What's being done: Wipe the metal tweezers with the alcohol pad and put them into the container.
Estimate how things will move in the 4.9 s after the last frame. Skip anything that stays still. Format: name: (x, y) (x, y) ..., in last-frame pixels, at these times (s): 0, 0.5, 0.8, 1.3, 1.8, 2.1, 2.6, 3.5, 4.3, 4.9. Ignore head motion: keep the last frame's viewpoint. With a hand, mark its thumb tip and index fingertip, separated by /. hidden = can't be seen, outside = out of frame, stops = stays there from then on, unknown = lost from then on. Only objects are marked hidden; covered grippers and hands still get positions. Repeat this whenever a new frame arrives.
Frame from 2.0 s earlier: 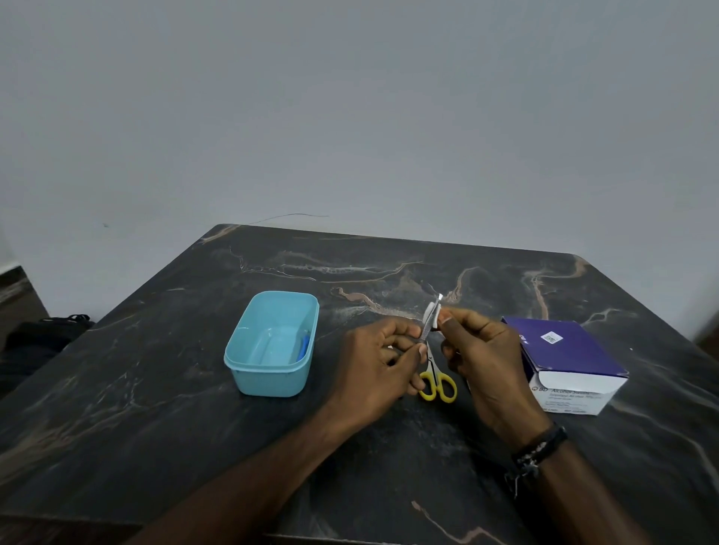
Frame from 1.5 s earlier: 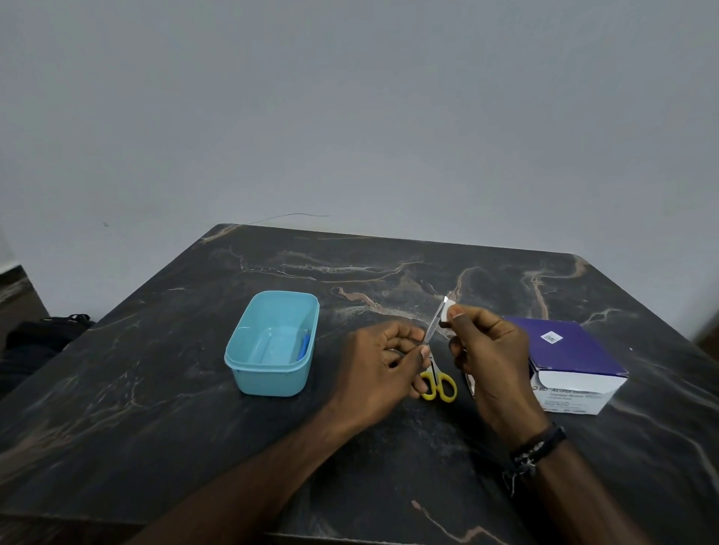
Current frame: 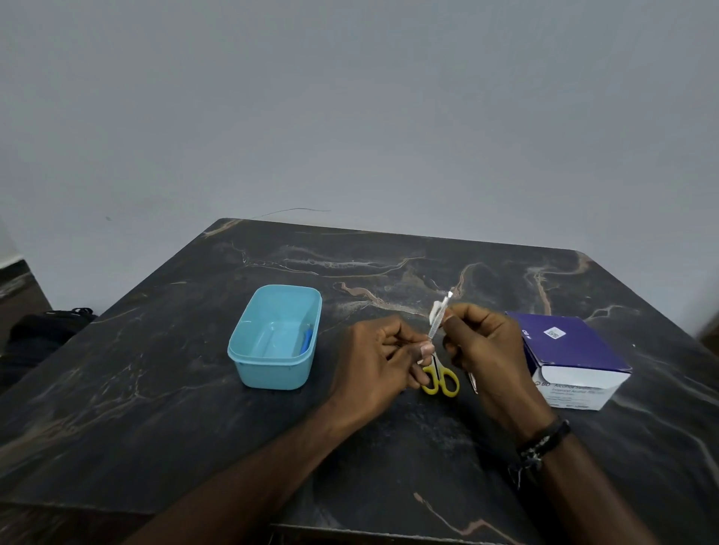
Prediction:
metal tweezers: (437, 323) (430, 320) (438, 327) (437, 322) (432, 319) (439, 330) (438, 326) (438, 326) (444, 337) (430, 320)
white alcohol pad: (436, 315) (425, 326) (442, 310) (436, 316) (425, 326) (448, 310) (440, 313) (438, 316) (450, 303) (444, 305)
left hand: (426, 342)/(425, 346) (416, 339)/(417, 343) (424, 345)/(426, 348) (421, 342)/(423, 343) (415, 340)/(417, 343) (425, 347)/(427, 351) (423, 344)/(425, 347) (426, 345)/(428, 348) (442, 366)/(437, 357) (432, 346)/(424, 338)
right hand: (440, 309)/(432, 318) (428, 323)/(422, 341) (444, 311)/(434, 320) (440, 314)/(432, 325) (429, 325)/(423, 341) (450, 311)/(440, 317) (444, 313)/(435, 323) (440, 315)/(430, 328) (450, 308)/(440, 308) (448, 308)/(438, 308)

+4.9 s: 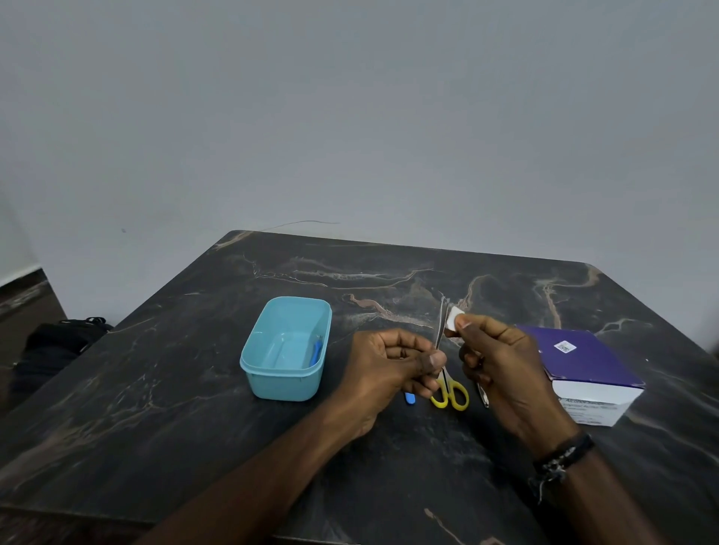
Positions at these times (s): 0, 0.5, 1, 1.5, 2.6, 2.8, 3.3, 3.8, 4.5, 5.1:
metal tweezers: (439, 333) (439, 335) (442, 344) (441, 338) (437, 337) (438, 336) (440, 336) (446, 345) (445, 341) (408, 318)
white alcohol pad: (454, 318) (452, 320) (447, 323) (438, 337) (432, 340) (433, 340) (436, 337) (454, 325) (458, 325) (437, 335)
left hand: (441, 359)/(434, 351) (444, 363)/(433, 354) (447, 368)/(434, 361) (443, 365)/(431, 358) (436, 357)/(426, 355) (437, 358)/(427, 355) (438, 358)/(428, 356) (444, 364)/(434, 364) (440, 354)/(433, 355) (391, 302)/(395, 302)
right hand: (458, 321)/(447, 321) (456, 323)/(444, 323) (453, 320)/(442, 323) (443, 329)/(438, 347) (436, 335)/(431, 355) (437, 338)/(434, 355) (441, 334)/(435, 350) (457, 324)/(449, 335) (460, 326)/(452, 336) (441, 329)/(432, 339)

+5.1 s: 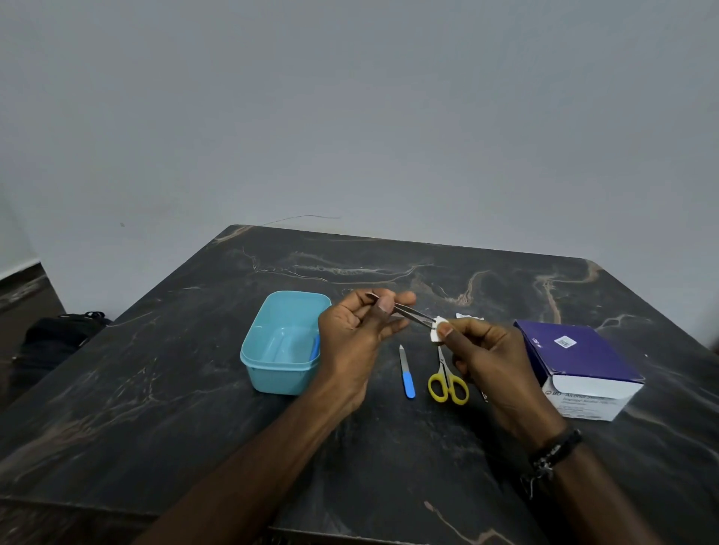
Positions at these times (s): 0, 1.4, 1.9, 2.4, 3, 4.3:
metal tweezers: (409, 312) (428, 341) (437, 337) (440, 335) (438, 336) (437, 340)
left hand: (392, 297)/(396, 297) (430, 347)/(416, 302) (439, 352)/(419, 307) (438, 354)/(430, 352) (434, 351)/(431, 361) (432, 358)/(431, 367)

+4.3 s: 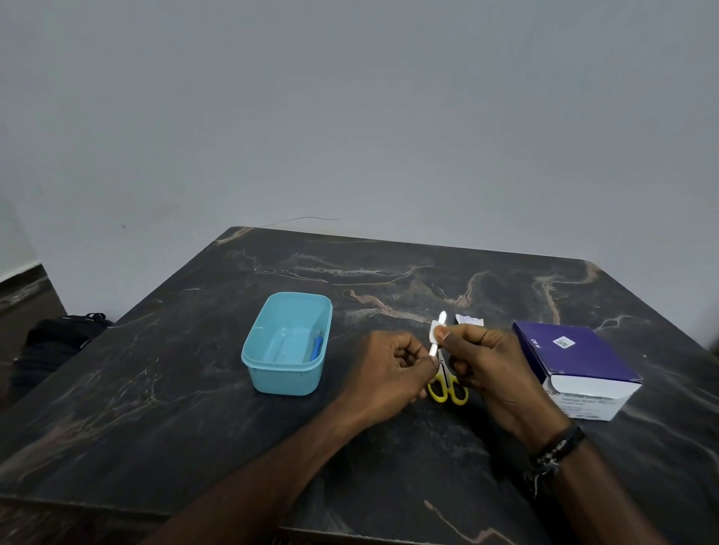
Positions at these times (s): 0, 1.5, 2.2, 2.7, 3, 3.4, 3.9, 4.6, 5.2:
metal tweezers: (436, 340) (435, 338) (417, 321) (401, 315) (399, 319) (411, 329) (407, 326) (400, 326) (412, 342)
white alcohol pad: (436, 331) (433, 336) (446, 326) (423, 345) (413, 352) (418, 346) (416, 353) (411, 359) (424, 345)
left hand: (431, 358)/(430, 367) (433, 351)/(429, 362) (406, 317)/(403, 316) (397, 302)/(382, 289) (398, 310)/(390, 300) (409, 321)/(407, 313) (407, 318)/(404, 309) (398, 312)/(398, 304) (411, 325)/(415, 318)
right hand: (437, 330)/(431, 347) (434, 332)/(430, 354) (447, 324)/(440, 338) (424, 341)/(420, 346) (416, 350)/(412, 354) (420, 344)/(412, 345) (418, 348)/(412, 352) (414, 353)/(412, 371) (426, 336)/(420, 352)

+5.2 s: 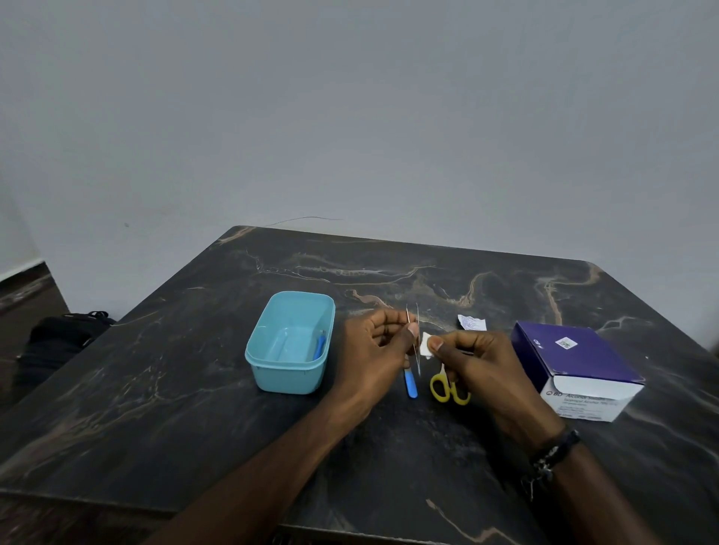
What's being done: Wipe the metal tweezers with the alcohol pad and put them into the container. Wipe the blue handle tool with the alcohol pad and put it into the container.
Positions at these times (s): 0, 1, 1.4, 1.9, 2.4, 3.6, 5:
metal tweezers: (416, 342) (432, 362) (432, 361) (426, 338) (308, 306) (308, 343) (308, 343)
white alcohol pad: (427, 345) (434, 337) (434, 336) (453, 318) stops
blue-handled nail file: (409, 379) (409, 379) (409, 379) (409, 379) (409, 379) (409, 379) (439, 309)
left hand: (414, 325)/(418, 318) (435, 349)/(433, 343) (437, 347)/(437, 341) (428, 327)/(427, 316) (317, 290)/(305, 293) (419, 338)/(406, 329) (435, 322)/(433, 322)
right hand: (429, 336)/(423, 352) (438, 329)/(431, 342) (437, 327)/(430, 341) (461, 313)/(452, 321) (454, 314)/(445, 321) (457, 313)/(446, 320) (460, 317)/(451, 313)

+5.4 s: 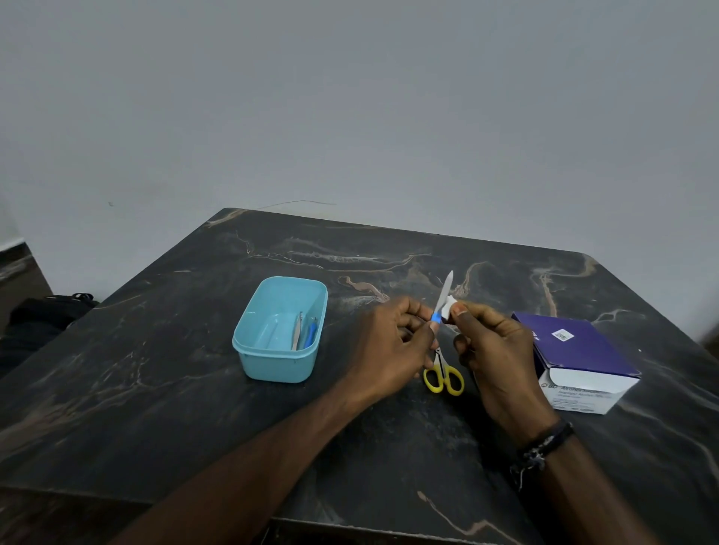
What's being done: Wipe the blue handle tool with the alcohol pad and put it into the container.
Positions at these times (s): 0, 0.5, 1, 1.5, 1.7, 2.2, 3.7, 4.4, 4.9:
white alcohol pad: (448, 308) (441, 312) (444, 310) (449, 308) (443, 313) (440, 314) (459, 305) (446, 310) (467, 303)
blue-handled nail file: (439, 309) (442, 315) (445, 317) (447, 319) (445, 317) (444, 315) (453, 331) (446, 317) (447, 319)
left hand: (434, 322)/(433, 317) (436, 327)/(437, 329) (439, 331)/(439, 331) (441, 333)/(440, 333) (440, 330)/(437, 331) (438, 329)/(435, 327) (444, 344)/(443, 344) (439, 328)/(436, 328) (431, 328)/(434, 332)
right hand: (455, 309)/(445, 304) (442, 316)/(431, 313) (449, 311)/(437, 307) (453, 311)/(440, 311) (447, 314)/(437, 316) (446, 314)/(436, 316) (459, 303)/(450, 304) (449, 310)/(439, 314) (469, 299)/(459, 300)

